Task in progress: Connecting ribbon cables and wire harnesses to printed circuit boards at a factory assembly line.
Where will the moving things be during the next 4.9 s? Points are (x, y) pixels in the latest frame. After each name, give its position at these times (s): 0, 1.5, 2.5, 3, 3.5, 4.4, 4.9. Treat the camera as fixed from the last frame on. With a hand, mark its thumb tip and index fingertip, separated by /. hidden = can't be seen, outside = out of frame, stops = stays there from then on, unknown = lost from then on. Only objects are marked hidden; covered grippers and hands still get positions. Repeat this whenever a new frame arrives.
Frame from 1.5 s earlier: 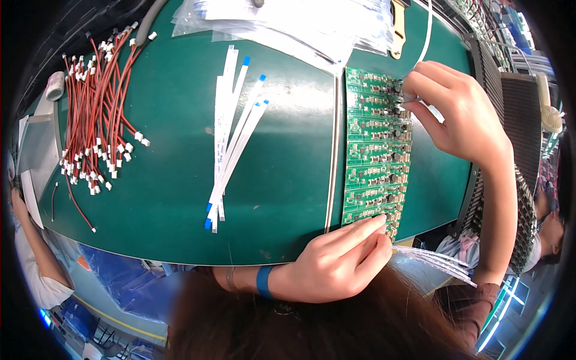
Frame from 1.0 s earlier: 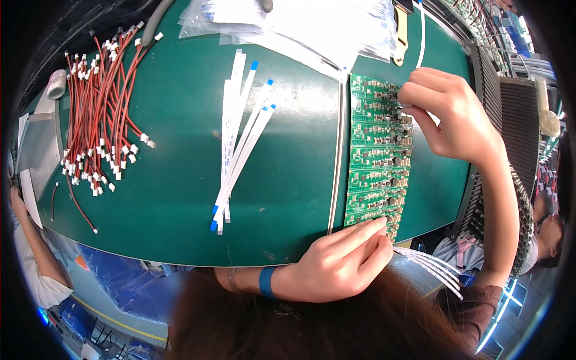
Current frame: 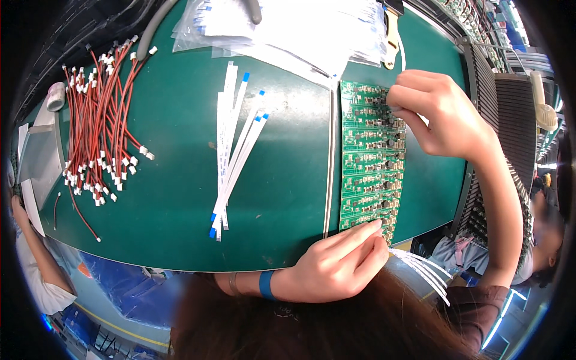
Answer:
white ribbon cable with blue ends: (423, 119) (418, 65) stops
white ribbon cable with blue ends: hidden (420, 189) (434, 183) (446, 173) (427, 145) hidden hidden
bunch of white ribbon cables: (421, 267) (360, 161) (373, 166) (414, 205) (414, 261) (417, 266) (417, 266)
left hand: (373, 247)/(377, 238) (350, 224)/(348, 226) (348, 224)/(350, 219) (353, 238)/(359, 235) (359, 247)/(369, 240) (364, 249)/(369, 242) (364, 250)/(370, 242)
right hand: (405, 114)/(409, 106) (370, 217)/(375, 214) (383, 237)/(394, 229) (419, 166)/(430, 165) (403, 130)/(414, 124) (410, 132)/(414, 127) (408, 135)/(411, 127)

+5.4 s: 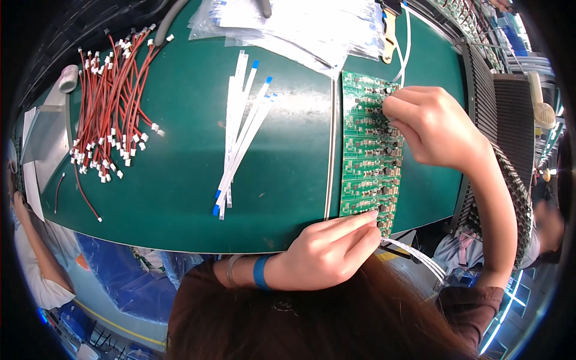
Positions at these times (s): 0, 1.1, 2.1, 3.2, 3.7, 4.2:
white ribbon cable with blue ends: hidden (382, 154) (411, 161) hidden (414, 142) (415, 138)
bunch of white ribbon cables: (416, 255) (376, 154) (369, 157) (401, 250) (403, 264) (422, 257)
left hand: (367, 237)/(371, 228) (354, 216)/(349, 213) (356, 214)/(358, 206) (352, 217)/(356, 216) (369, 234)/(377, 232) (370, 236)/(377, 233)
right hand: (406, 126)/(407, 119) (363, 210)/(375, 204) (373, 203)/(382, 200) (390, 207)/(402, 206) (403, 137)/(411, 134) (405, 137)/(412, 133)

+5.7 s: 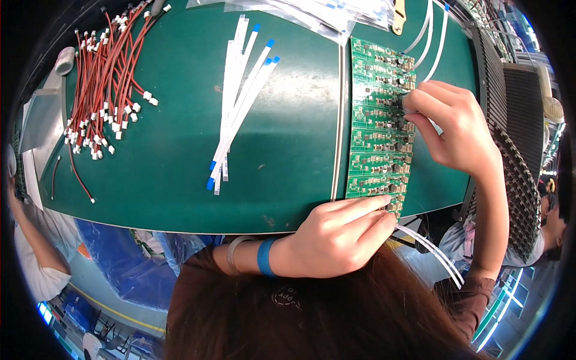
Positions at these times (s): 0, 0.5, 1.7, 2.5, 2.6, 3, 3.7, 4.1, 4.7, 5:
white ribbon cable with blue ends: hidden hidden (439, 140) (456, 158) (458, 162) (405, 101) (317, 50) (452, 120) (462, 217) (454, 181)
bunch of white ribbon cables: (434, 250) (432, 252) (371, 120) (370, 123) (368, 113) (344, 102) (229, 32) (397, 79) (421, 270) (417, 268)
left hand: (381, 223)/(388, 216) (381, 222)/(389, 214) (367, 194)/(368, 189) (368, 193)/(372, 184) (370, 197)/(376, 187) (347, 170)/(349, 160) (294, 119)/(299, 111) (378, 178)/(378, 166) (382, 231)/(392, 230) (375, 226)/(384, 226)
right hand: (415, 117)/(421, 111) (416, 115)/(420, 113) (384, 186)/(393, 182) (404, 190)/(410, 192) (409, 194)/(414, 194) (435, 215)/(458, 184) outside (390, 237)/(393, 231) (412, 240)/(426, 238) (417, 218)/(429, 220)

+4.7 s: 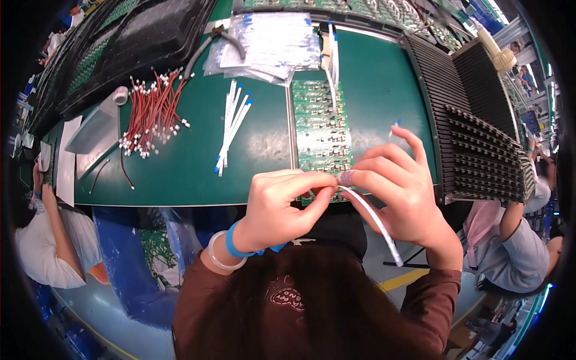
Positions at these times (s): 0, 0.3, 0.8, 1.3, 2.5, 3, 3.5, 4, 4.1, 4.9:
white ribbon cable with blue ends: (376, 153) (367, 137) (356, 118) (351, 119) hidden hidden (346, 93) stops
bunch of white ribbon cables: (376, 219) (375, 220) (372, 220) (373, 211) (374, 208) (376, 210) (383, 185) (366, 157) (364, 158) (365, 144)
left hand: (328, 188)/(331, 182) (328, 193)/(330, 187) (342, 198)/(345, 190) (342, 194)/(345, 186) (343, 194)/(345, 186) (342, 193)/(345, 185) (332, 184)/(333, 179) (330, 184)/(328, 182) (330, 185)/(329, 183) (326, 183)/(323, 157)
right hand: (354, 190)/(357, 179) (357, 177)/(362, 172) (360, 130)/(362, 122) (356, 129)/(358, 123) (357, 131)/(354, 125) (358, 132)/(356, 124) (384, 94)/(367, 65) (352, 180)/(352, 171) (353, 178)/(355, 172) (360, 147)/(361, 140)

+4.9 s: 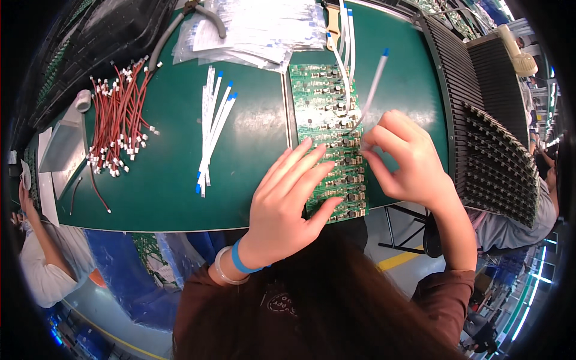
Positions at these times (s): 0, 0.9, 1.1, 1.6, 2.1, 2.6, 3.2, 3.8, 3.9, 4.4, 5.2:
white ribbon cable with blue ends: hidden (220, 133) (220, 133) (220, 133) (220, 133) (222, 133) (244, 120) (388, 174) (385, 177) (370, 229) (375, 161)
left hand: (333, 196)/(330, 167) (342, 224)/(335, 163) (339, 224)/(334, 165) unknown
right hand: (374, 153)/(378, 147) (368, 157)/(366, 152) (370, 159)/(366, 153) (371, 159)/(366, 148) (406, 146)/(409, 145) (401, 145)/(402, 147) (399, 154)/(400, 146) (358, 193)/(359, 191) (359, 193)/(364, 185) (362, 234)/(368, 227) (365, 165)/(369, 157)

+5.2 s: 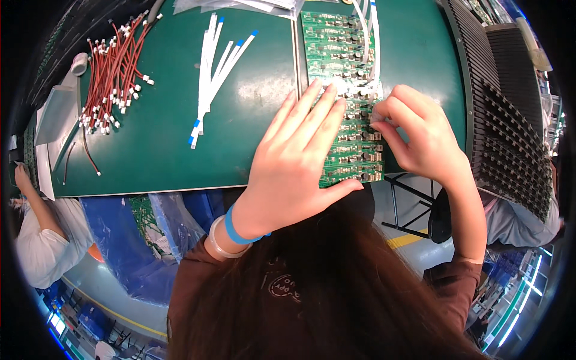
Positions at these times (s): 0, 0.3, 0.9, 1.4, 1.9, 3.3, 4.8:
white ribbon cable with blue ends: (392, 123) hidden hidden hidden (368, 54) (391, 79) (391, 79)
white ribbon cable with blue ends: (225, 70) (225, 70) (225, 70) (225, 70) (225, 70) hidden (390, 197)
right hand: (381, 126)/(386, 116) (384, 130)/(386, 118) (387, 133)/(385, 121) (387, 134)/(385, 124) (385, 133)/(383, 123) (393, 147)/(394, 137) (372, 195)/(381, 190)

